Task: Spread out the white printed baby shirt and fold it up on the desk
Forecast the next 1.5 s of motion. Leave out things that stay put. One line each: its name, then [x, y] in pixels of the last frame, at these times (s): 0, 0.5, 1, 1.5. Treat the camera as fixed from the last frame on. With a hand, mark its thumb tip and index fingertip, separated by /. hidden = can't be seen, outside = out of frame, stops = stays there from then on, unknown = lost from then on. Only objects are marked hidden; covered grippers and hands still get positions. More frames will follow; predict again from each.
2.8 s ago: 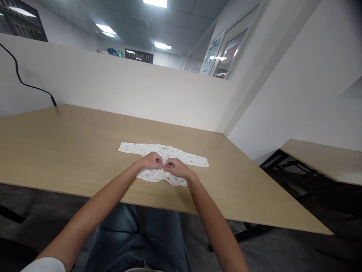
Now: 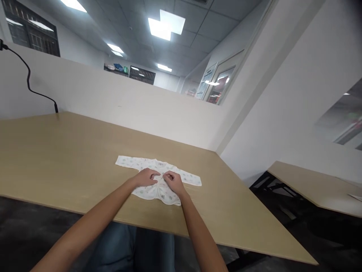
left hand: [156, 182]/[160, 176] [158, 184]/[160, 178] [159, 178]/[159, 174] [151, 165]/[153, 160]
right hand: [165, 176]/[164, 178] [168, 175]/[166, 173] [174, 172]/[172, 169] [186, 173]/[190, 164]

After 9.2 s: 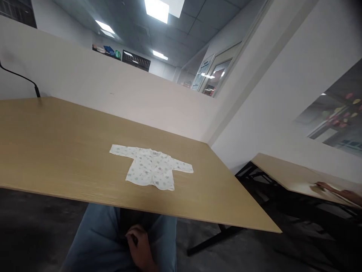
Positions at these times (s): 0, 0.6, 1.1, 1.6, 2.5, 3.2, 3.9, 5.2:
white printed baby shirt: [152, 168] [152, 168] [152, 168] [151, 172] [154, 151] [152, 160] [154, 161] [150, 165]
right hand: [129, 235]/[125, 239] [127, 232]/[124, 237] [176, 164]/[173, 168] [187, 165]/[186, 164] [195, 155]/[194, 155] unknown

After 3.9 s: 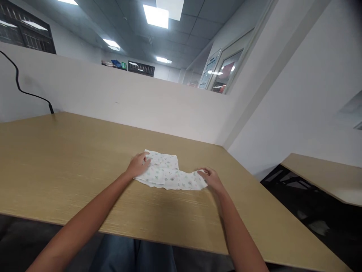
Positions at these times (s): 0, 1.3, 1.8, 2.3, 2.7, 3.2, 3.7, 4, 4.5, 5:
white printed baby shirt: [162, 172] [158, 176] [158, 179] [157, 186] [157, 186] [160, 165] [158, 172] stops
left hand: [150, 159]/[150, 155] [145, 163]/[147, 155] [144, 162]/[138, 149] [135, 150]/[144, 151] [142, 179]/[143, 172] [142, 159]/[144, 159] [150, 174]/[145, 170] [155, 175]/[158, 170] stops
right hand: [196, 171]/[196, 170] [170, 167]/[169, 165] [175, 165]/[181, 157] [193, 162]/[185, 158] [174, 174]/[172, 172] [179, 164]/[177, 164] [173, 176]/[169, 177] [169, 176]/[164, 173] [167, 176]/[162, 170] [167, 176]/[162, 171]

